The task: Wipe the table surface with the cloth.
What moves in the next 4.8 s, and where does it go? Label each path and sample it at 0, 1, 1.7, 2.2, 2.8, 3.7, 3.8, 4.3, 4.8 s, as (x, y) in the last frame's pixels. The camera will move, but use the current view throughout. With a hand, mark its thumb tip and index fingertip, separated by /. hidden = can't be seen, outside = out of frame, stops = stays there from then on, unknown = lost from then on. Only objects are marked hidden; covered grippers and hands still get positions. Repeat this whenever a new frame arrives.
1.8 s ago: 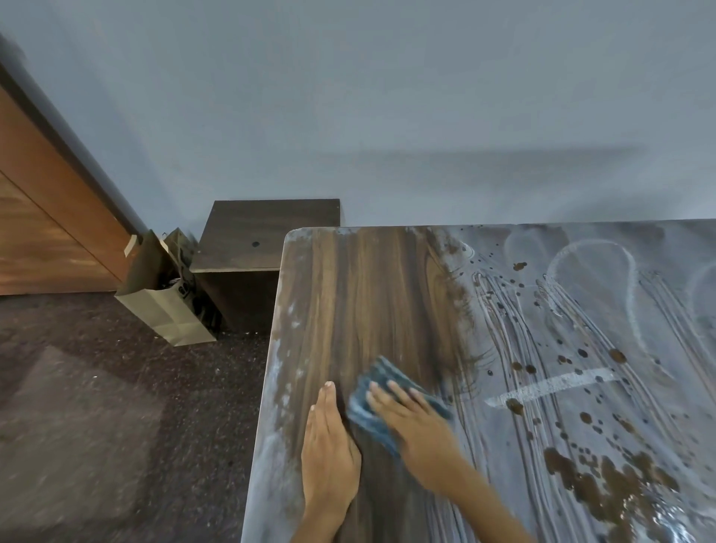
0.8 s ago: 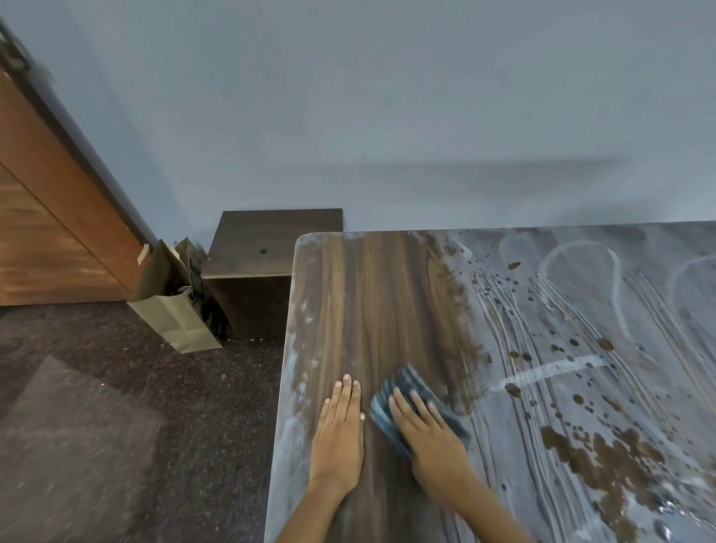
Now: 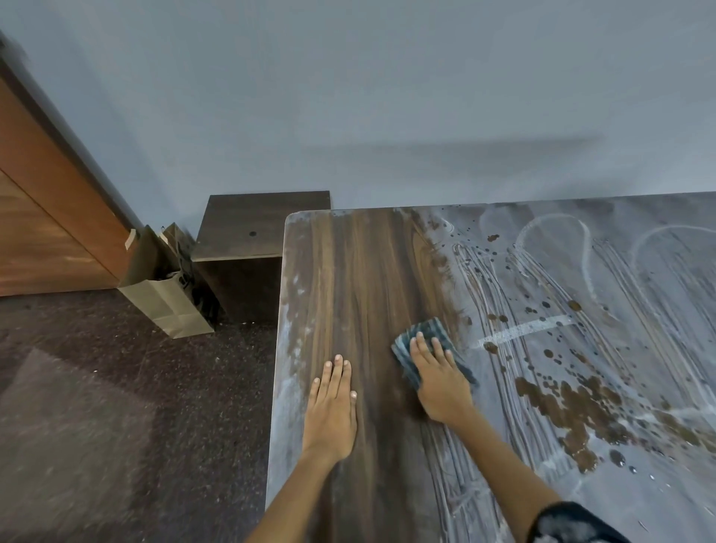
blue checked cloth: (432, 355) (438, 365) (434, 404) (447, 399) (459, 427) (498, 534) (487, 480) (514, 533) outside
left hand: (348, 384)/(342, 354) (356, 404)/(341, 373) (385, 458)/(372, 413) (397, 497)/(380, 449) (378, 529)/(372, 479) (383, 533)/(369, 487) (381, 529)/(367, 482) (357, 517)/(356, 477) (361, 506)/(369, 471)
right hand: (420, 370)/(415, 327) (426, 380)/(419, 336) (432, 427)/(404, 381) (443, 421)/(419, 373) (458, 448)/(430, 399) outside/(459, 518) (495, 496)/(454, 452) outside/(481, 526) outside

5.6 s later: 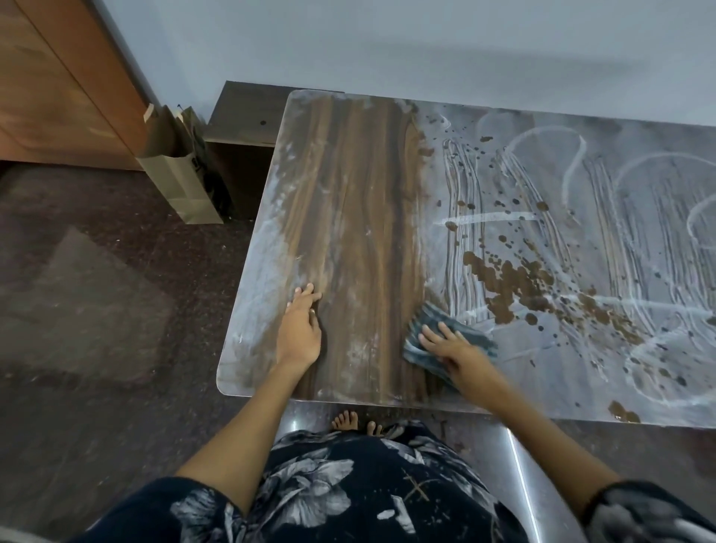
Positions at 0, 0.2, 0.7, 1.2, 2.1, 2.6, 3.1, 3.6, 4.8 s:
blue checked cloth: (446, 344) (365, 362) (439, 330) (445, 362) (455, 274) (455, 255) (431, 165) (439, 126) (417, 112)
left hand: (307, 310)/(319, 291) (309, 307)/(323, 289) (331, 302)/(343, 287) (346, 294)/(359, 278) (367, 279)/(372, 264) (402, 245)/(400, 230) (395, 172)/(389, 156) (395, 163)/(390, 151) (412, 167)/(399, 153)
right hand: (444, 356)/(420, 324) (379, 373)/(333, 347) (436, 345)/(411, 312) (442, 380)/(419, 356) (451, 286)/(430, 257) (451, 266)/(428, 247) (426, 176)/(411, 153) (430, 134)/(420, 111) (403, 121)/(403, 93)

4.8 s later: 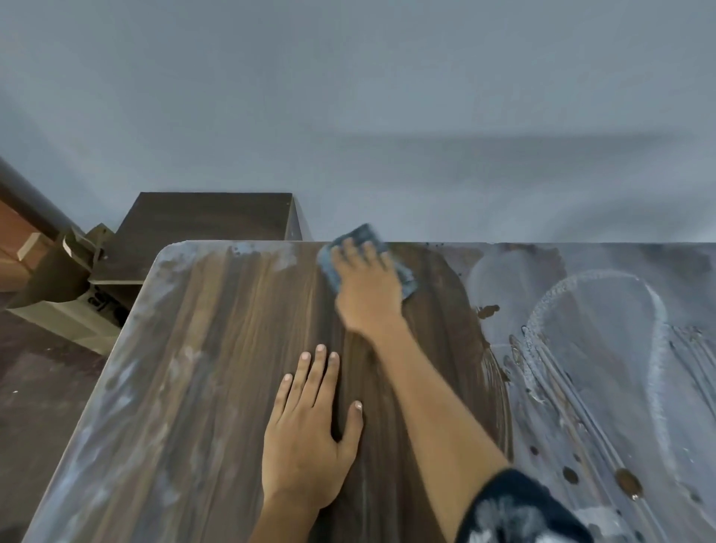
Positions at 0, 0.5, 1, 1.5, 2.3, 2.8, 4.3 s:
blue checked cloth: (366, 266) (382, 268) (429, 257) (419, 328) (465, 337) (507, 479) outside
left hand: (354, 401)/(333, 357) (357, 404)/(339, 362) (359, 392)/(339, 355) (352, 401)/(342, 370) (325, 400)/(320, 348) (320, 392)/(323, 347) outside
right hand: (343, 283)/(339, 239) (353, 281)/(353, 237) (397, 261)/(406, 221) (415, 329)/(396, 300) (440, 350)/(432, 304) (492, 499)/(470, 443) outside

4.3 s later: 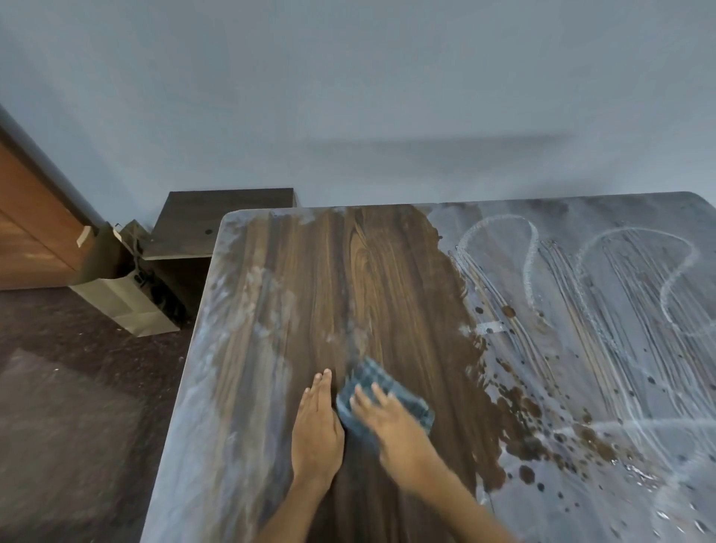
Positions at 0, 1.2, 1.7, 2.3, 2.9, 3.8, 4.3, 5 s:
blue checked cloth: (381, 403) (368, 347) (445, 403) (474, 458) outside outside outside (485, 373)
left hand: (324, 407)/(324, 374) (327, 415)/(314, 398) (333, 499)/(320, 452) outside/(326, 504) outside/(338, 535) (346, 536)/(347, 519) (408, 498)/(399, 457) (452, 381)/(432, 339)
right hand: (375, 440)/(353, 393) (360, 366)/(341, 331) (420, 411)/(408, 370) (459, 465)/(444, 430) outside/(494, 504) outside outside (477, 374)/(453, 355)

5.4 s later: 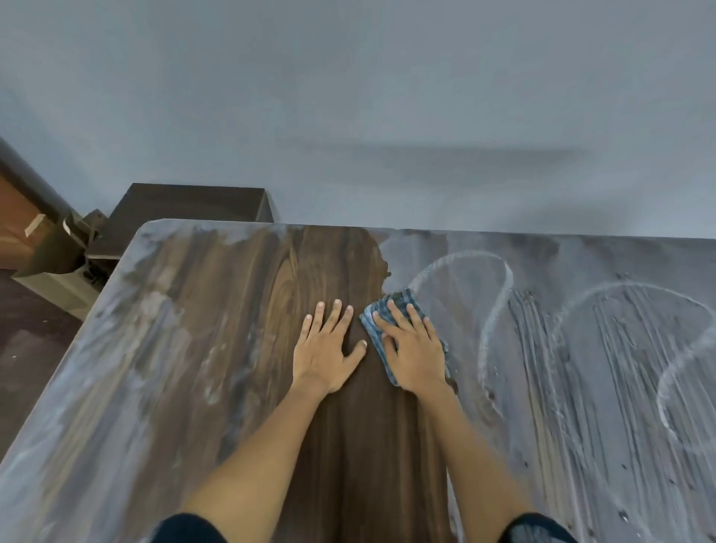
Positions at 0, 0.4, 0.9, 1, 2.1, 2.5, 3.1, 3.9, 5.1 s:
blue checked cloth: (402, 334) (400, 246) (418, 246) (393, 239) (438, 280) (424, 392) (429, 460) (458, 479) outside
left hand: (362, 335)/(347, 299) (357, 315)/(344, 286) (353, 313)/(334, 290) (355, 313)/(333, 286) (352, 308)/(328, 283) (339, 335)/(333, 313) (317, 439)/(313, 395) outside/(287, 482) outside
right hand: (386, 329)/(376, 308) (383, 242)/(382, 225) (395, 239)/(404, 221) (367, 234)/(374, 215) (421, 279)/(420, 264) (406, 406)/(395, 381) (417, 475)/(404, 439) (428, 469)/(423, 425) outside

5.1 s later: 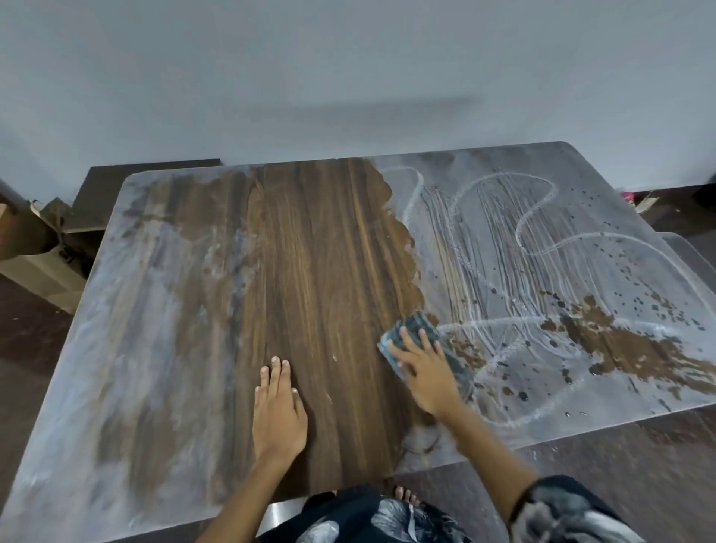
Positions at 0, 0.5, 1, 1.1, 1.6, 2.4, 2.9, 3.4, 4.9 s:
blue checked cloth: (423, 354) (463, 395) (458, 440) (481, 435) (451, 438) (431, 330) (407, 204) (432, 191) (382, 174)
left hand: (290, 386)/(280, 358) (308, 407)/(292, 381) (348, 427)/(331, 398) (354, 431)/(337, 401) (355, 406)/(349, 380) (364, 295)/(360, 273) (366, 222)/(358, 206) (358, 210)/(355, 199) (359, 208)/(354, 205)
right hand: (398, 353)/(387, 336) (452, 410)/(431, 397) (456, 466)/(430, 466) (479, 465)/(456, 460) (445, 469)/(419, 460) (420, 337)/(400, 328) (400, 201)/(388, 194) (423, 190)/(410, 181) (376, 181)/(364, 163)

